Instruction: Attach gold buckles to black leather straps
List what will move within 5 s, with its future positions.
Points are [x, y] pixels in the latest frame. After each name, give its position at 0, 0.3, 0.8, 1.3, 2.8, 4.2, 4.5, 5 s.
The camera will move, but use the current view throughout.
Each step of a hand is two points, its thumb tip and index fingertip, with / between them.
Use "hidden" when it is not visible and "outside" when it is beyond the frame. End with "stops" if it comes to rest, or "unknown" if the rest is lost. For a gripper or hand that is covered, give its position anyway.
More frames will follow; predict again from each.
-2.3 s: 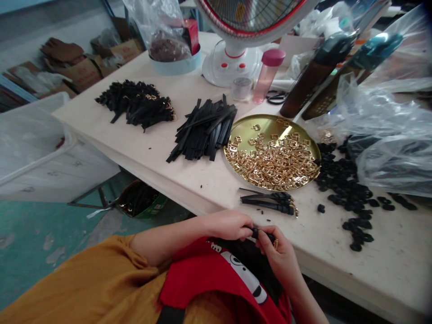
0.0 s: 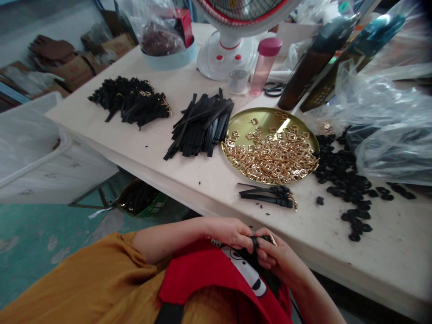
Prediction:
small bunch of buckled black straps: [269, 195] [269, 195] [269, 195] [269, 195] [269, 195] [240, 187] [194, 126] [144, 110]
left hand: [257, 252]/[247, 254] [256, 248]/[246, 251] [248, 241]/[244, 248] [245, 246]/[246, 253] [251, 249]/[245, 258] [265, 196]/[262, 197] [186, 130]/[186, 127] [160, 118]/[160, 111]
right hand: [257, 238]/[256, 239] [254, 239]/[255, 239] [254, 236]/[255, 238] [254, 237]/[253, 235] [256, 243]/[250, 230] unknown

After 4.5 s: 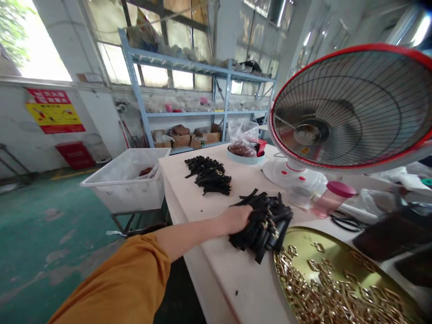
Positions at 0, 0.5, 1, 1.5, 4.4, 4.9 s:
small bunch of buckled black straps: [260, 221] [221, 184] [222, 185] [222, 185] hidden hidden
flat black leather strap: hidden hidden [253, 199] outside outside outside
left hand: [250, 219]/[249, 214] [228, 193]/[230, 188] [265, 210]/[263, 206] outside outside unknown

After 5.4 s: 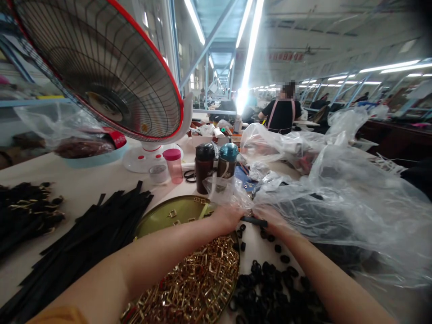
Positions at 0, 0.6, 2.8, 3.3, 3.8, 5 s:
flat black leather strap: [248, 220] [263, 283] hidden hidden outside hidden
large clear bag of black loops: [317, 212] [326, 215] [321, 203] [310, 204] [303, 202] [303, 202]
pile of small black loops: [273, 295] outside [273, 316] stops
left hand: [239, 217]/[244, 214] [250, 272]/[253, 265] unknown
right hand: [251, 215]/[247, 214] [273, 283]/[262, 264] [284, 211]/[295, 205] [275, 201]/[280, 199] [259, 234]/[257, 231] unknown

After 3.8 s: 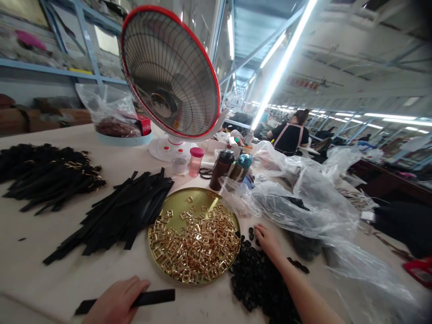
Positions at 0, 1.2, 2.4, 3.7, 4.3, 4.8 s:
flat black leather strap: [127, 302] hidden hidden [134, 295] [135, 292] [134, 291]
pile of small black loops: [260, 281] [260, 281] [260, 281] [271, 279] [279, 298] [283, 292]

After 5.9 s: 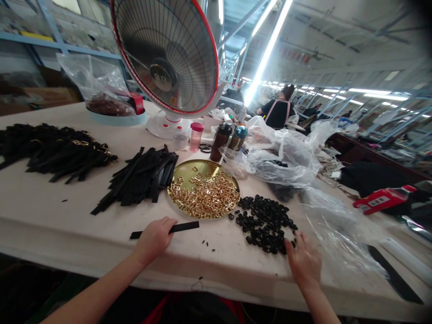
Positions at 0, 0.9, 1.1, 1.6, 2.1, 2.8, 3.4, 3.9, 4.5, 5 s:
flat black leather strap: [165, 229] [166, 230] [167, 229] [169, 232] [169, 245] [184, 271] [181, 250] [195, 300] [195, 291] [193, 297]
small black keeper loop: hidden hidden hidden hidden [225, 239] [212, 237] [233, 282] [225, 267] [217, 263] [212, 265]
left hand: [172, 229]/[177, 224] [173, 230]/[177, 224] [174, 230]/[177, 226] [182, 234]/[179, 226] [175, 230]/[178, 229] [180, 252]/[183, 238] [180, 246]/[181, 233] [193, 310]/outside [202, 283]/[215, 262] [201, 285]/[212, 266]
right hand: [286, 241]/[295, 231] [251, 228]/[258, 216] [241, 237]/[245, 221] [233, 220]/[233, 220] [224, 241]/[223, 231] [210, 243]/[209, 234] [235, 284]/[229, 273] [230, 266]/[225, 256] [219, 263]/[215, 254] [214, 265]/[211, 256]

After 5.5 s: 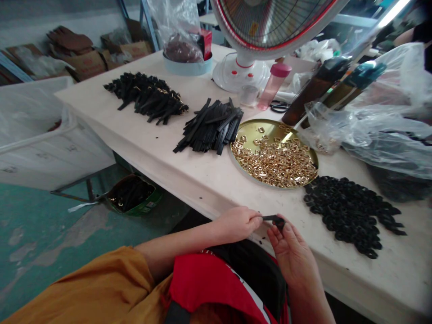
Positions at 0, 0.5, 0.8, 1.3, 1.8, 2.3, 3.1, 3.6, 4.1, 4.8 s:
flat black leather strap: [260, 219] [256, 230] [254, 231] [247, 210] [245, 209] [245, 213] [255, 219] [247, 217] [249, 217] [248, 222]
small black keeper loop: [279, 223] [270, 232] [276, 229] hidden hidden hidden hidden hidden hidden hidden
small gold buckle: hidden hidden hidden hidden [292, 188] [267, 215] [270, 222] [264, 221] stops
left hand: [263, 221]/[265, 225] [260, 234]/[263, 235] [255, 235]/[269, 228] [257, 207]/[258, 209] [258, 204]/[255, 205] [266, 215]/[261, 217] [265, 222]/[258, 221] [263, 216]/[257, 220] [263, 218]/[256, 219] [264, 220]/[257, 223]
right hand: [285, 223]/[279, 216] [271, 229]/[268, 225] [274, 225]/[272, 223] [293, 181]/[293, 181] [294, 180]/[290, 184] [272, 219]/[265, 221] [268, 224]/[267, 237] [265, 224]/[263, 239] [263, 226]/[264, 244] [265, 227]/[261, 239]

